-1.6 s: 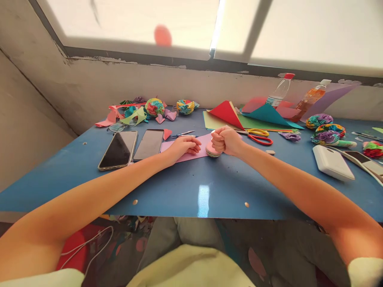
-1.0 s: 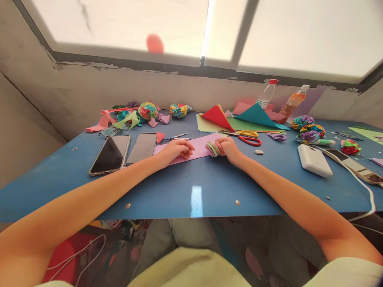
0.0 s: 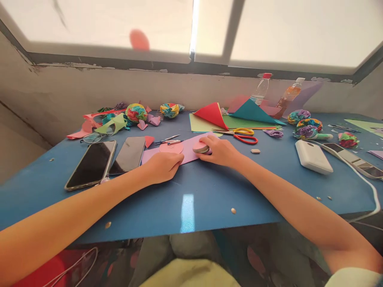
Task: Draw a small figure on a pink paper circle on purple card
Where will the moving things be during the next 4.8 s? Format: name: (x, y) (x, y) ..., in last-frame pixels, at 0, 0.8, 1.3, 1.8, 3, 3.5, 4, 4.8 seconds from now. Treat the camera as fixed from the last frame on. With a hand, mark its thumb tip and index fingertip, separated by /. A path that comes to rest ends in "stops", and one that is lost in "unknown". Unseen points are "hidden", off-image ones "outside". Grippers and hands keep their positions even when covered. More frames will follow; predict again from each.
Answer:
stack of colored paper circles: (202, 148) (269, 140) (268, 138) (268, 138) (268, 138) (199, 155) (211, 150) (200, 151)
folded purple card: (186, 151) (176, 151) (181, 153) (194, 157) stops
left hand: (177, 163)/(178, 168) (184, 166)/(191, 163) (185, 176)/(193, 179) (187, 178)/(200, 170) stops
right hand: (200, 153)/(202, 142) (233, 130)/(240, 138) (184, 177)/(175, 179) (236, 127)/(239, 119) (237, 118)/(236, 128) (195, 163)/(191, 149) (223, 121)/(216, 119) (197, 157)/(193, 145)

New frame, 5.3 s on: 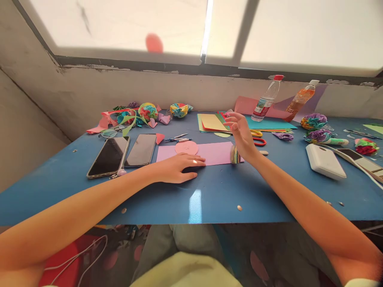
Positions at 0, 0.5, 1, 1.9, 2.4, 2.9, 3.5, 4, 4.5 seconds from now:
stack of colored paper circles: (235, 155) (221, 155) (215, 152) (215, 152) (214, 151) (214, 151) (221, 148) (243, 132) hidden
red rainbow paper flower ball: (320, 129) (320, 129) (320, 129) (231, 113) (216, 110) stops
right hand: (234, 123)/(227, 115) (209, 148)/(211, 150) (209, 155)/(210, 152) (209, 155)/(210, 152) (209, 155)/(210, 153) (208, 154)/(210, 152) (216, 150)/(221, 150) (235, 130)/(238, 130) unknown

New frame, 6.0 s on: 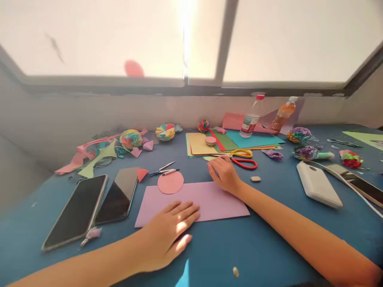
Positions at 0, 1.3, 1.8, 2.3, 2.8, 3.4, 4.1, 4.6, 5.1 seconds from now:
pink paper circle with a sketch: (171, 182) (171, 182) (171, 182) (173, 183) (179, 194) (178, 196) stops
blue and silver drawing compass: (163, 170) (163, 170) (163, 170) (163, 168) (193, 170) (195, 182) (191, 178) (190, 182) (185, 187)
left hand: (188, 235)/(204, 214) (199, 243)/(204, 217) (186, 224)/(192, 206) (166, 203)/(169, 189) (175, 236)/(175, 203) (173, 246)/(173, 204) (173, 233)/(175, 208) (172, 233)/(176, 209) (174, 229)/(177, 210)
right hand: (212, 164)/(209, 168) (203, 197)/(200, 196) (187, 176)/(186, 178) (175, 169)/(174, 173) (184, 171)/(191, 181) (182, 186)/(189, 189) (185, 186)/(186, 184) (190, 191)/(184, 192) (188, 199)/(178, 195)

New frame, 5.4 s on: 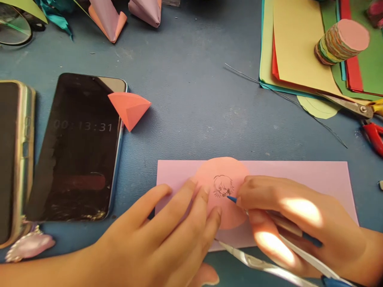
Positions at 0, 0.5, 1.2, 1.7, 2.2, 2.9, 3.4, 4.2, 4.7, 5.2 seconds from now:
folded purple card: (247, 215) (247, 215) (247, 215) (247, 215) (247, 215) (247, 215) (247, 215) (247, 215) (280, 235) (256, 204)
pink paper circle with a sketch: (223, 193) (223, 193) (223, 192) (223, 192) (223, 191) (224, 191) (224, 191) (224, 199) (241, 220) (238, 160)
blue and silver drawing compass: hidden hidden (291, 233) (290, 238) (280, 235) (280, 233) (281, 235) hidden hidden hidden
left hand: (213, 270)/(216, 220) (210, 269)/(222, 222) (207, 257)/(215, 216) (210, 257)/(213, 213) (204, 252)/(212, 218) (199, 241)/(213, 218) (201, 242)/(213, 217) (202, 246)/(215, 214) (205, 254)/(226, 242) (219, 225)/(220, 171)
right hand: (250, 218)/(244, 231) (255, 202)/(245, 205) (250, 200)/(241, 205) (263, 215)/(247, 216) (256, 228)/(240, 218) (248, 231)/(236, 221) (243, 233)/(232, 219) (265, 220)/(263, 231) unknown

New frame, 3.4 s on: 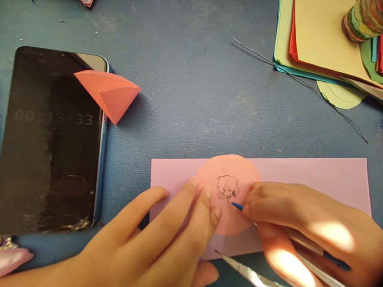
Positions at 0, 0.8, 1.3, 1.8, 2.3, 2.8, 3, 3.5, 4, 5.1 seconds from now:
folded purple card: (254, 227) (254, 227) (298, 251) (265, 209) (280, 227) stops
pink paper circle with a sketch: (229, 195) (229, 202) (256, 242) (258, 173) (265, 200) (251, 187) (266, 225) (250, 231) (250, 233) (245, 201)
blue and silver drawing compass: (308, 261) hidden hidden hidden hidden hidden hidden hidden hidden (349, 263)
left hand: (202, 250)/(216, 222) (204, 258)/(219, 222) (208, 276)/(232, 257) (224, 236)/(224, 172) (217, 253)/(234, 202) (207, 239)/(227, 196) (214, 273)/(239, 229) outside/(230, 231) outside/(229, 232) (202, 258)/(233, 223)
right hand: (251, 243)/(237, 225) (281, 233)/(276, 243) unknown

